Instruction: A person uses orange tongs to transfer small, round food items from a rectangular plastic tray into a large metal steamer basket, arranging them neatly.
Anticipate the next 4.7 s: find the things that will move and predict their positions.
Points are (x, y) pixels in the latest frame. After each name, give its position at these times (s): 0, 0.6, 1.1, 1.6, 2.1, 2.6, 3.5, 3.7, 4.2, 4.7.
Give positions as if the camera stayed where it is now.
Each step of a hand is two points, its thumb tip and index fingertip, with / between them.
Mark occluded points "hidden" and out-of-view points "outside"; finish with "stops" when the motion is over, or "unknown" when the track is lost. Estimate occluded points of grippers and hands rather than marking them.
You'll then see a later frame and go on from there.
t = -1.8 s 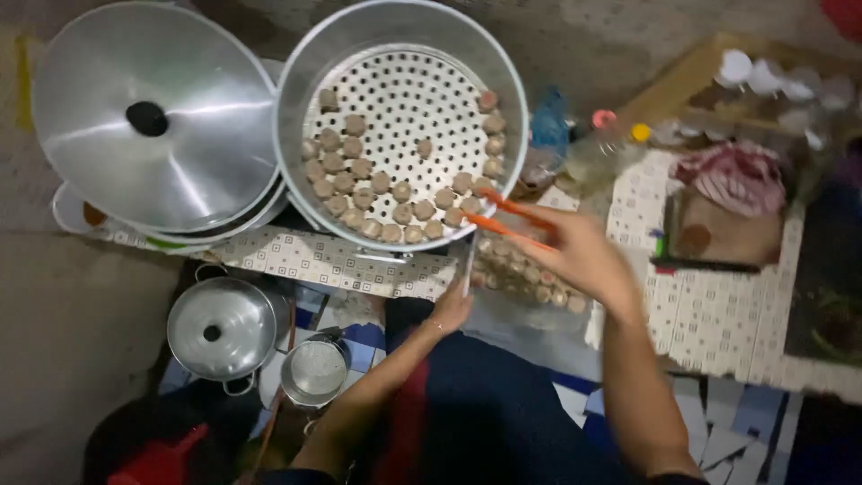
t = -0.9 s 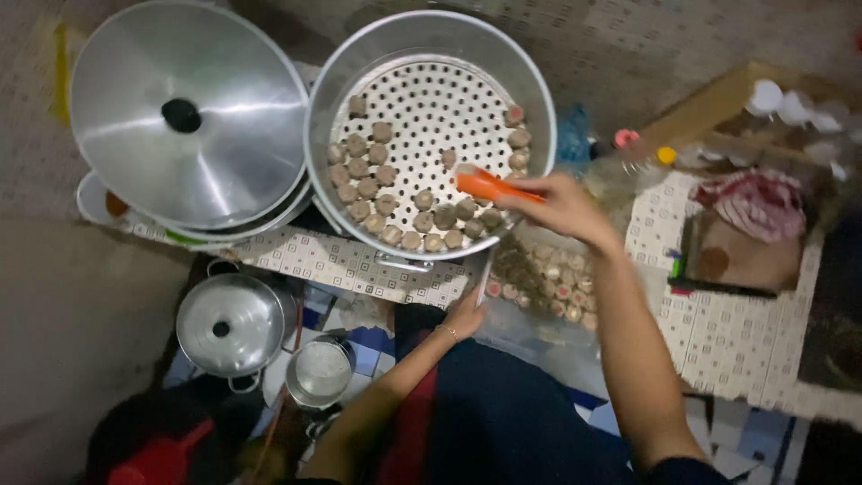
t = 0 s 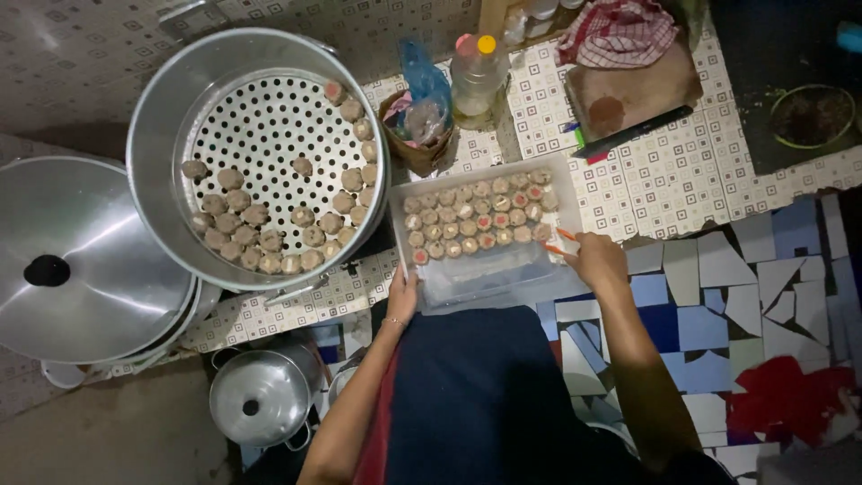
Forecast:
orange tongs: (563, 244) (468, 188) (339, 185) (324, 162) (524, 192) (568, 213) (556, 210) stops
round meatball: (352, 179) (352, 179) (341, 175) (330, 170) (491, 195) (551, 217) stops
right hand: (565, 258)/(576, 239) (468, 210)/(477, 183) (350, 189)/(354, 180) (323, 174)/(360, 158) (530, 206)/(522, 189) (579, 230)/(583, 214) (576, 210)/(579, 215) (570, 208)/(575, 214) (568, 189)/(568, 197) (566, 207)/(572, 211)

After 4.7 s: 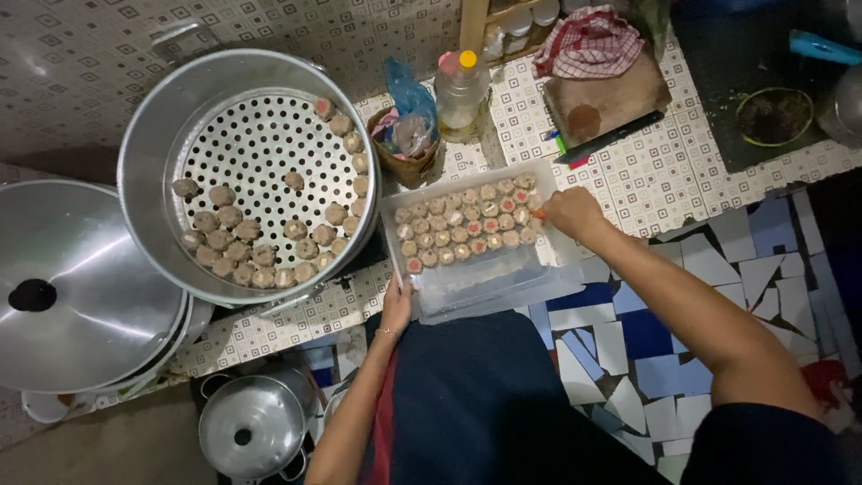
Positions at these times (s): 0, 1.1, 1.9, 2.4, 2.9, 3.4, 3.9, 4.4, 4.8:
orange tongs: (540, 213) (545, 240) (422, 178) (259, 228) (239, 234) (333, 207) (432, 283) (432, 281) (361, 249)
round meatball: (246, 230) (246, 230) (246, 230) (246, 230) (234, 235) (306, 206) (414, 282) (413, 276) hidden
left hand: (410, 279)/(399, 262) (414, 282)/(404, 261) (418, 281)/(408, 264) (425, 288)/(423, 299) (400, 279)/(403, 294) (403, 283)/(397, 271) (410, 278)/(401, 261) (410, 275)/(402, 254) (417, 278)/(422, 271)
right hand: (553, 211)/(559, 215) (557, 250)/(564, 246) (427, 197)/(439, 181) (272, 238)/(276, 216) (260, 251)/(276, 245) (346, 214)/(347, 210) (436, 294)/(447, 290) (444, 292)/(445, 277) (377, 272)/(372, 254)

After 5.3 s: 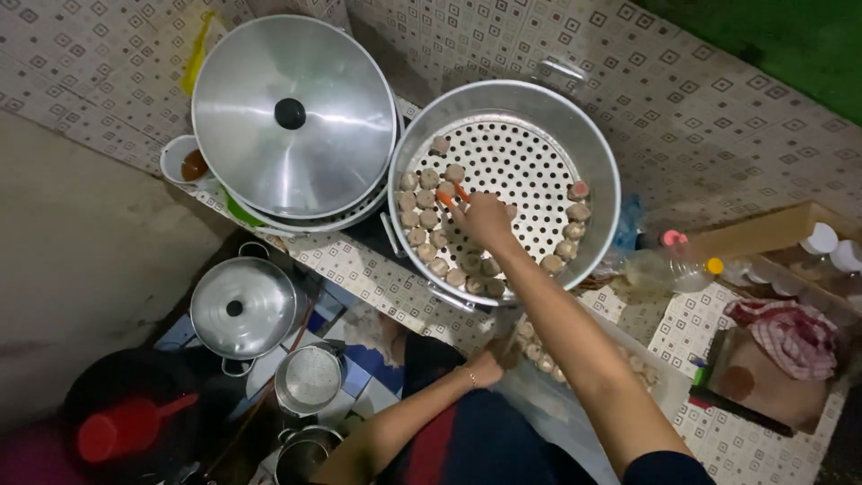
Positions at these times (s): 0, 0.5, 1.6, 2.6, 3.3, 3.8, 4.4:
orange tongs: (453, 198) (478, 197) (558, 400) (470, 178) (564, 242) (583, 416) (566, 404)
round meatball: (446, 191) (462, 191) (536, 369) stops
round meatball: (454, 172) (454, 172) (454, 172) (454, 172) (538, 214) (567, 401) (552, 386)
left hand: (516, 360)/(509, 372) (519, 357)/(508, 343) (540, 357)/(536, 330) (513, 353)/(504, 341) (532, 361)/(529, 337) (535, 364)/(536, 340) (532, 362)/(530, 335)
right hand: (446, 216)/(463, 219) (483, 209)/(481, 217) (560, 417)/(567, 403) (464, 192)/(481, 190) (568, 260)/(565, 240) (586, 434)/(587, 414) (569, 423)/(573, 407)

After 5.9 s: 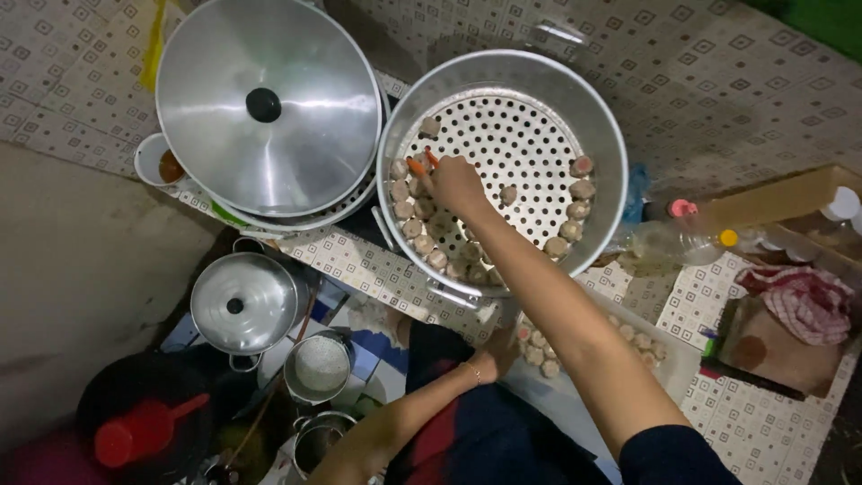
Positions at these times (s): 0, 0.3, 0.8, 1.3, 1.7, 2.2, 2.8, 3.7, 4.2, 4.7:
orange tongs: (424, 166) (423, 164) (619, 325) (598, 396) (599, 398) (629, 351) (436, 129) (424, 131) (461, 162) (662, 391)
round meatball: (419, 163) (414, 165) (582, 284) (568, 375) (567, 373) hidden hidden hidden hidden (565, 370)
round meatball with red filling: (430, 127) (430, 127) (430, 127) (430, 127) (430, 127) (430, 127) (430, 127) (424, 129) (444, 151) (631, 367)
left hand: (526, 350)/(520, 341) (517, 355)/(513, 328) (518, 344)/(522, 323) (527, 344)/(524, 320) (531, 342)/(529, 316) (517, 343)/(518, 322) (534, 341)/(534, 349) (507, 353)/(509, 360) (515, 341)/(516, 332) (516, 338)/(514, 320)
right hand: (423, 178)/(441, 197) (423, 174)/(433, 193) (628, 340)/(614, 316) (597, 413)/(604, 395) (608, 421)/(607, 401) (635, 376)/(634, 356) (427, 137)/(449, 138) (426, 150)/(430, 137) (463, 171)/(464, 166) (669, 418)/(668, 389)

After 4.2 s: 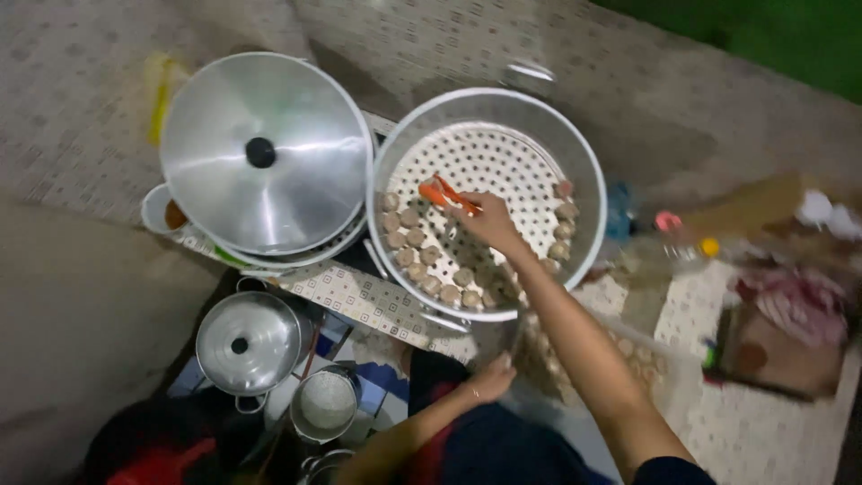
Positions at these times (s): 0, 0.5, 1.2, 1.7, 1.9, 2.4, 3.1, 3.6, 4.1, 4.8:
orange tongs: (446, 197) (662, 410) (620, 431) (618, 419) (608, 349) (411, 217) (447, 217) (405, 220) (440, 203) (659, 427)
round meatball with red filling: (431, 187) (622, 384) (591, 405) stops
round meatball: (409, 217) (409, 217) (409, 217) (409, 217) (409, 217) (409, 217) (409, 217) (402, 220) (433, 194) (632, 410)
left hand: (515, 366)/(516, 357) (516, 363)/(513, 345) (522, 368)/(519, 343) (514, 367)/(511, 348) (516, 368)/(512, 339) (505, 382)/(499, 395) (506, 377)/(500, 385) (529, 364)/(522, 358) (506, 379)/(498, 392) (526, 372)/(520, 345)
right hand: (448, 206)/(449, 200) (670, 438)/(668, 408) (622, 449)/(624, 434) (623, 437)/(624, 424) (604, 374)/(604, 346) (429, 229)/(425, 214) (449, 237)/(455, 227) (419, 233)/(424, 231) (441, 213)/(455, 222) (666, 450)/(663, 423)

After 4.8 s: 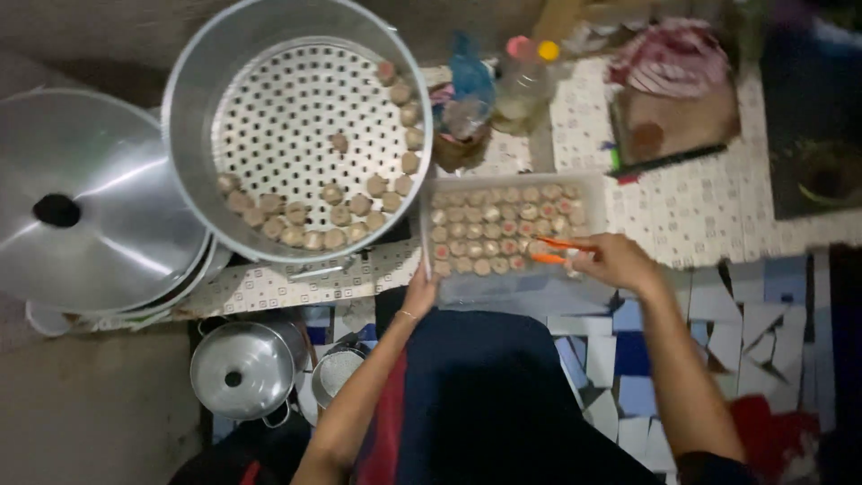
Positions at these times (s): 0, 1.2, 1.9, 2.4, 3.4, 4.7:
orange tongs: (560, 252) (514, 154) (240, 114) (224, 183) (434, 165) (554, 272)
round meatball: (228, 182) (228, 182) (228, 182) (228, 182) (426, 138) hidden
left hand: (442, 268)/(430, 247) (438, 271)/(425, 239) (430, 275)/(434, 265) (444, 273)/(447, 288) (435, 269)/(429, 247) (436, 270)/(428, 246)
right hand: (571, 268)/(564, 246) (533, 146)/(482, 165) (259, 98)/(223, 141) (232, 195)/(236, 174) (440, 184)/(433, 165) (563, 292)/(567, 275)

